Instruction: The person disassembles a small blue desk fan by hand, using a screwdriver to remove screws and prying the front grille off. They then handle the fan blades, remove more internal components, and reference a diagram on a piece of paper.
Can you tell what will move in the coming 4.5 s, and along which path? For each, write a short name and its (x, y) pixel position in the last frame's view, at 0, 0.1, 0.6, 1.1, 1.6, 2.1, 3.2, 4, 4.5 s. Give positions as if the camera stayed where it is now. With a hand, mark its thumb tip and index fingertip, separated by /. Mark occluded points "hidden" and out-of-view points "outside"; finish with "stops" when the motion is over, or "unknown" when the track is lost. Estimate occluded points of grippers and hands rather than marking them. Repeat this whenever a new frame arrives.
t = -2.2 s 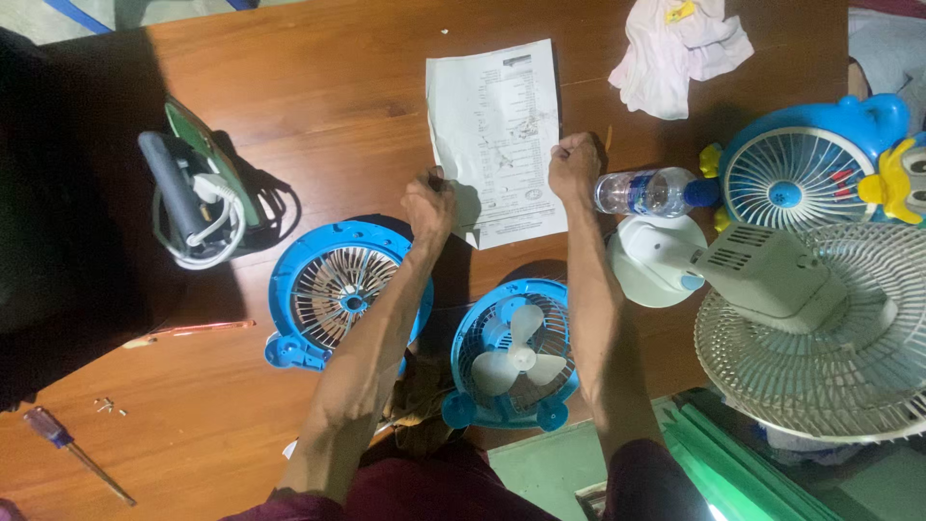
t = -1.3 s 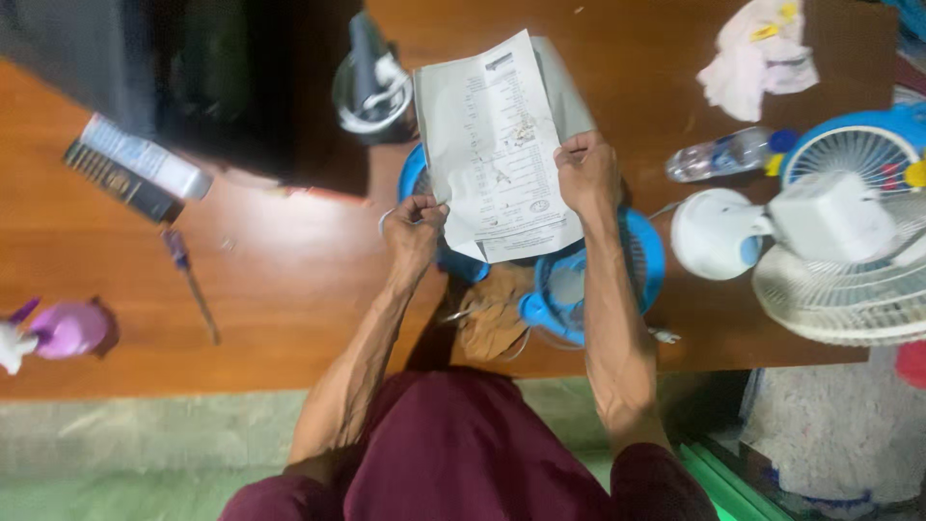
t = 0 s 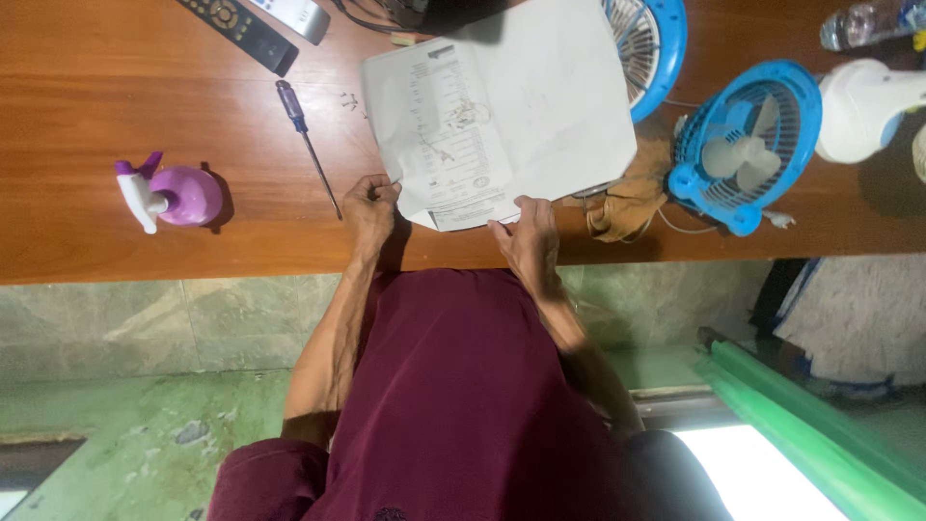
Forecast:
printed paper sheet: (495, 116) (491, 123) (466, 140) (453, 138) (450, 136) (450, 146) (422, 185) (410, 180) (408, 177)
detached blue fan grille: (645, 46) (645, 46) (645, 46) (645, 46) (645, 46) (645, 46) (645, 46) (645, 46) (572, 7)
white round knob: (508, 219) (506, 223) (497, 227) (500, 224) (524, 220) (487, 173) (526, 178) (595, 85) (565, 95)
left hand: (395, 185)/(391, 184) (394, 191)/(391, 190) (379, 210)/(377, 207) (373, 217)/(371, 214) (371, 220)/(371, 216) (361, 226)/(365, 224) (354, 212)/(326, 193) (537, 162)/(526, 122) (536, 157)/(522, 121)
right hand: (491, 224)/(517, 202) (487, 230)/(515, 204) (483, 235)/(501, 219) (486, 233)/(511, 216) (511, 224)/(535, 209) (473, 185)/(507, 152) (508, 189)/(542, 164) (590, 85)/(592, 67) (552, 95)/(565, 83)

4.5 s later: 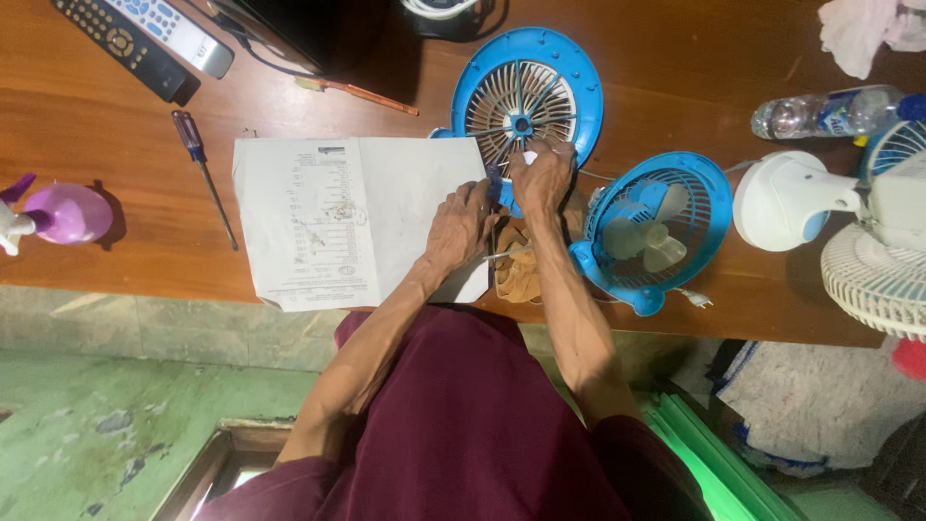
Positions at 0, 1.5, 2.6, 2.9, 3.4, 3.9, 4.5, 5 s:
printed paper sheet: (362, 221) (390, 195) (372, 220) stops
detached blue fan grille: (525, 113) (534, 129) (425, 193) (413, 212) (417, 205) (425, 196) (415, 202) (426, 209)
white round knob: (528, 156) (563, 159) (477, 195) (462, 209) (513, 169) (521, 110) (523, 118) (523, 118)
screwdriver with blue and red handle: (493, 194) (493, 194) (493, 194) (493, 194) (493, 194) (493, 194) (493, 194) (473, 262)
left hand: (493, 217)/(483, 179) (502, 242)/(499, 219) (479, 276)/(472, 276) (479, 288)/(469, 285) (475, 237)/(476, 240) (451, 220)/(458, 212) (450, 235)/(456, 222) (447, 233)/(452, 224)
right hand: (516, 154)/(530, 144) (556, 156)/(566, 145) (471, 203)/(473, 188) (457, 219)/(458, 204) (496, 180)/(508, 144) (499, 118)/(525, 78) (508, 218)/(512, 217) (492, 250)/(500, 249)

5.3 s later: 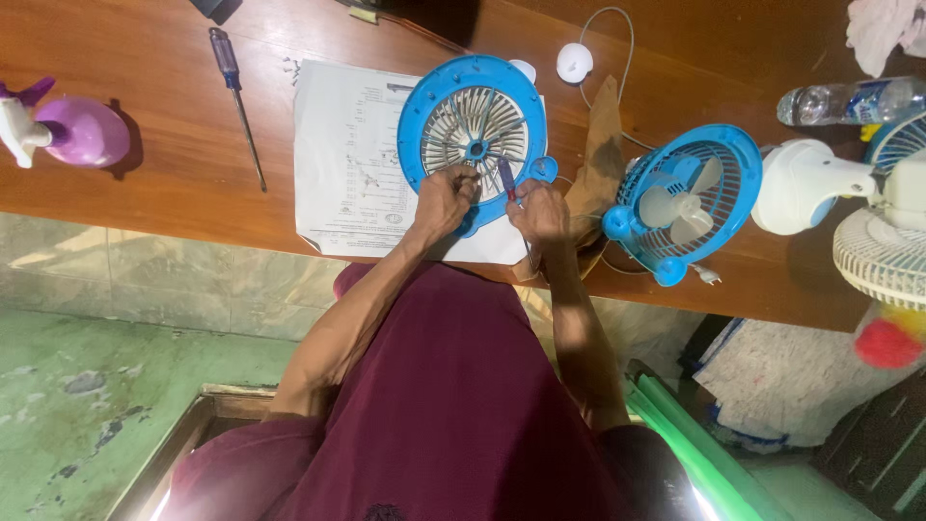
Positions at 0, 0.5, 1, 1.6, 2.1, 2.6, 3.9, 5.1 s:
detached blue fan grille: (473, 143) (474, 144) (476, 145) (485, 157) (483, 156) (481, 157) (482, 158) (513, 152)
screwdriver with blue and red handle: (512, 195) (547, 132) (485, 155) (499, 159) (498, 166) (516, 176) (500, 177) (452, 175)
left hand: (469, 182)/(473, 173) (460, 170)/(463, 164) (465, 169)/(461, 158) (476, 181)/(469, 155) (479, 180)/(466, 154) (477, 178)/(466, 154) (446, 162)/(448, 170) (386, 178)/(375, 156)
right hand: (511, 204)/(521, 196) (536, 144)/(540, 140) (481, 152)/(487, 147) (494, 158)/(494, 163) (500, 166)/(499, 171) (516, 175)/(521, 178) (491, 169)/(494, 173) (462, 168)/(460, 164)

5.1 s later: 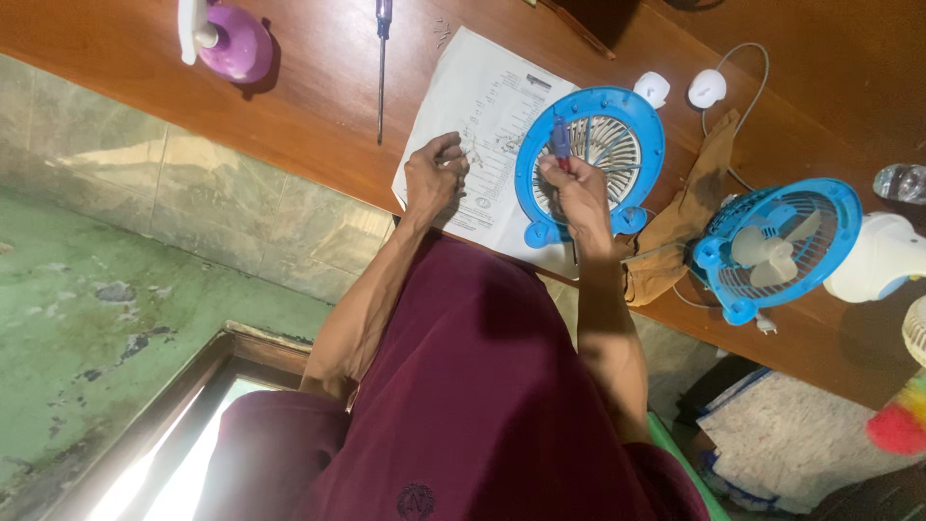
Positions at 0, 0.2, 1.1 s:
detached blue fan grille: (590, 164) (594, 162) (572, 166)
screwdriver with blue and red handle: (564, 166) (586, 171) (662, 173)
left hand: (463, 161)/(456, 137) (455, 154)/(445, 132) (503, 155)/(496, 145)
right hand: (543, 167)/(541, 163) (564, 170)/(560, 167) (642, 169)/(649, 167)

